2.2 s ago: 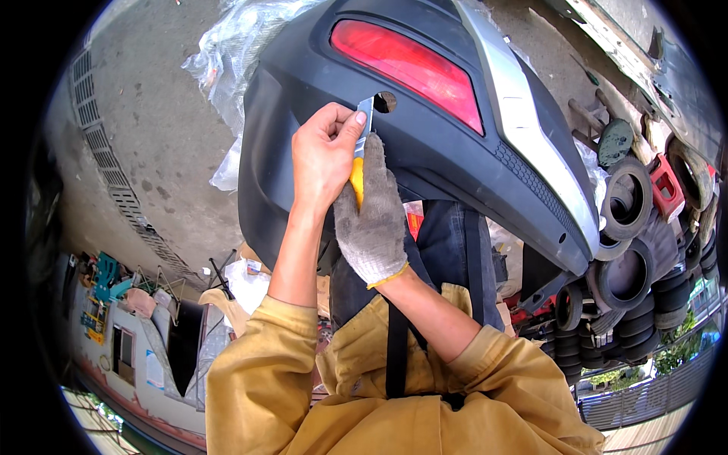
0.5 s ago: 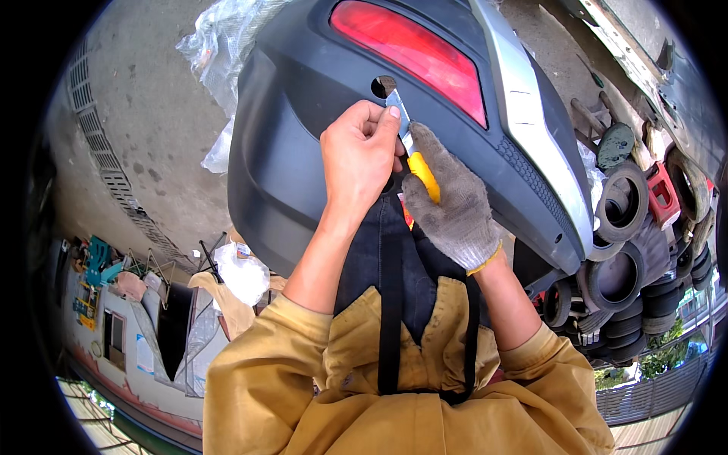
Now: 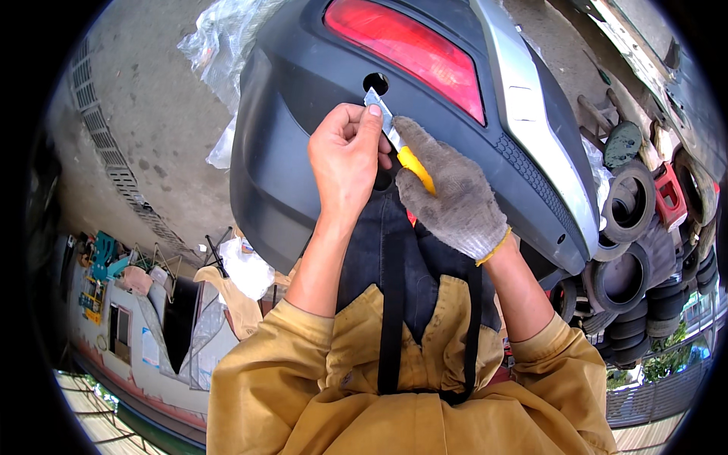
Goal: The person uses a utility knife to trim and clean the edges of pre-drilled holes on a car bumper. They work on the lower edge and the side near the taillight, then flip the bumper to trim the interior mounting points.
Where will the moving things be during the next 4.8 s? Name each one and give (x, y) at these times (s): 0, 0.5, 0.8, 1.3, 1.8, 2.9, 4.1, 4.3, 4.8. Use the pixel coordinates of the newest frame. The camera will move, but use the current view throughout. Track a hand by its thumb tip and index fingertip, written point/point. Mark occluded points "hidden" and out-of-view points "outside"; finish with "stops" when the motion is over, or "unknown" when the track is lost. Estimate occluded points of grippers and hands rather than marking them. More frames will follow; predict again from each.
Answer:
yellow utility knife: (402, 149) (410, 144) (417, 141) (427, 134) (437, 121) (421, 108) (421, 103) stops
left hand: (375, 105)/(382, 124) (385, 98)/(390, 118) (388, 98)/(393, 120) (391, 96)/(390, 121) (396, 95)/(396, 119) (388, 99)/(366, 83) stops
right hand: (406, 183)/(407, 123) (413, 176)/(417, 117) (425, 172)/(419, 115) (442, 165)/(423, 109) (457, 145)/(423, 96) (443, 130)/(419, 96) (447, 125)/(421, 93) stops

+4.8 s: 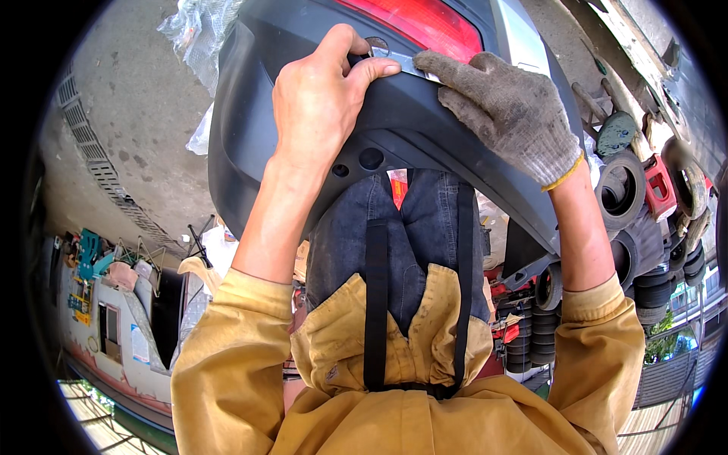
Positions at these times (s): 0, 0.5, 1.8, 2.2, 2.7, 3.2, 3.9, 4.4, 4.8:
yellow utility knife: (423, 72) (422, 68) (451, 65) (414, 80) (417, 66) stops
left hand: (387, 63)/(359, 54) (388, 60)/(359, 53) (320, 6)/(308, 12) (283, 110)/(269, 97) (367, 77)/(342, 76) (364, 68)/(335, 82) (366, 62)/(328, 88) (373, 60)/(326, 92) (379, 58)/(328, 89)
right hand: (450, 95)/(423, 60) (449, 89)/(422, 55) (461, 96)/(450, 50) (439, 104)/(409, 71) (459, 77)/(414, 52) (452, 74)/(410, 49) (447, 86)/(410, 54) (450, 92)/(412, 56) (451, 95)/(417, 57)

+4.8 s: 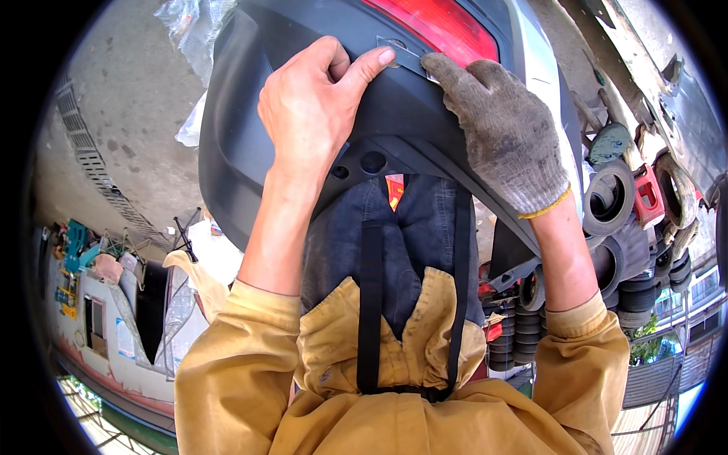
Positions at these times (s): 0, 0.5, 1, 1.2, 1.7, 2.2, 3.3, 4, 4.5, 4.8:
yellow utility knife: (427, 68) (431, 67) (444, 69) (471, 75) (449, 64) (448, 59) (424, 36) (401, 22) outside (524, 53)
left hand: (391, 58)/(334, 87) (399, 53)/(337, 85) (415, 52)/(345, 76) (406, 65)/(356, 78) (401, 70)/(382, 46) (400, 71)/(379, 52) (396, 69)/(355, 43) (393, 62)/(353, 39) (320, 51)/(310, 36) (388, 62)/(377, 47)
right hand: (461, 102)/(431, 61) (462, 103)/(437, 61) (467, 104)/(451, 63) (482, 109)/(477, 68) (497, 89)/(455, 55) (503, 70)/(445, 43) (468, 41)/(425, 25) (467, 16)/(398, 12) (499, 8)/outside (561, 88)/(538, 48)

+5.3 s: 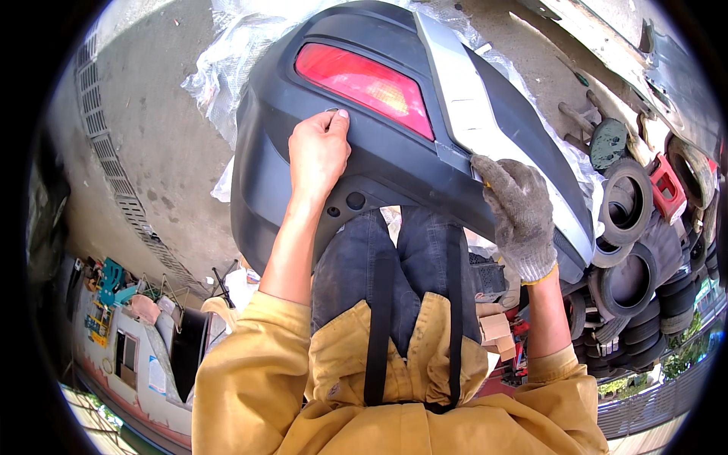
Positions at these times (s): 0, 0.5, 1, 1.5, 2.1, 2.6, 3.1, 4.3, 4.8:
yellow utility knife: (469, 166) (457, 238) (452, 264) (448, 264) (471, 288) (484, 276) (479, 235) hidden hidden
black bumper with silver trim and red reflectors: (457, 150) (484, 161) (479, 155) (474, 155) (518, 189) (538, 207) (531, 186) (543, 227) (524, 242)
left hand: (345, 110)/(350, 134) (347, 105)/(336, 129) (348, 112)/(342, 116) (336, 120)/(323, 105) (340, 97)/(338, 107) (395, 171)/(374, 126) (432, 176)/(442, 130) (364, 161)/(375, 130) (390, 247)/(406, 242)
right hand: (490, 192)/(480, 161) (464, 254)/(464, 228) (458, 276)/(459, 254) (453, 274)/(455, 252) (468, 279)/(465, 277) (478, 268)/(473, 265) (474, 229)/(472, 229) (563, 253)/(571, 241) (571, 278)/(581, 272)

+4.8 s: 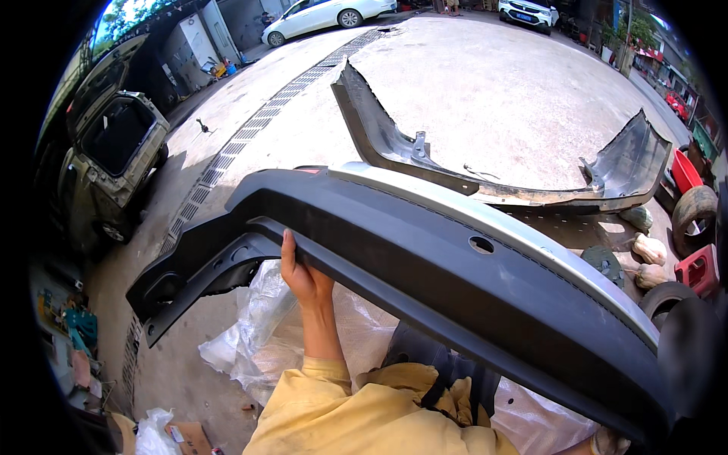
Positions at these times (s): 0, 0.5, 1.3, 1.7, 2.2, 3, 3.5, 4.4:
black bumper with silver trim and red reflectors: (466, 267) (446, 381) (515, 354) (521, 323) (524, 302) (510, 287) (498, 295) (502, 289)
left hand: (284, 233)/(298, 213) (190, 229)/(197, 234) (262, 247)/(268, 247) (303, 226)/(305, 228) (332, 209)/(333, 210) (434, 225)/(427, 232) (448, 243)/(470, 231) (434, 228)/(452, 208)
right hand: (649, 394)/(656, 368) (641, 450)/(660, 426) (536, 406)/(540, 402) (549, 354)/(555, 350) (558, 312)/(563, 306) (497, 422)/(491, 424) (494, 348)/(494, 349) (497, 326)/(488, 340)

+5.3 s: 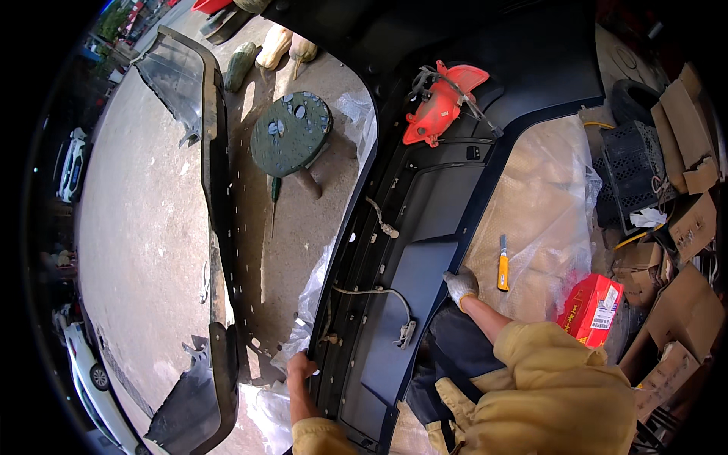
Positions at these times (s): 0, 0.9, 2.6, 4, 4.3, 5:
yellow utility knife: (503, 264) (503, 264) (342, 346) (331, 348) (330, 347) (338, 348)
black bumper with silver trim and red reflectors: (392, 279) (397, 296) (383, 360) stops
left hand: (311, 365)/(308, 354) (317, 373)/(311, 371) (329, 371)/(324, 369) (330, 368)/(328, 366) (347, 354)/(326, 348) (349, 347)/(330, 346)
right hand: (447, 273)/(453, 271) (454, 272)/(456, 278) (345, 351)/(337, 346) (340, 341)/(327, 346) (348, 336)/(346, 335) (351, 333)/(349, 332)

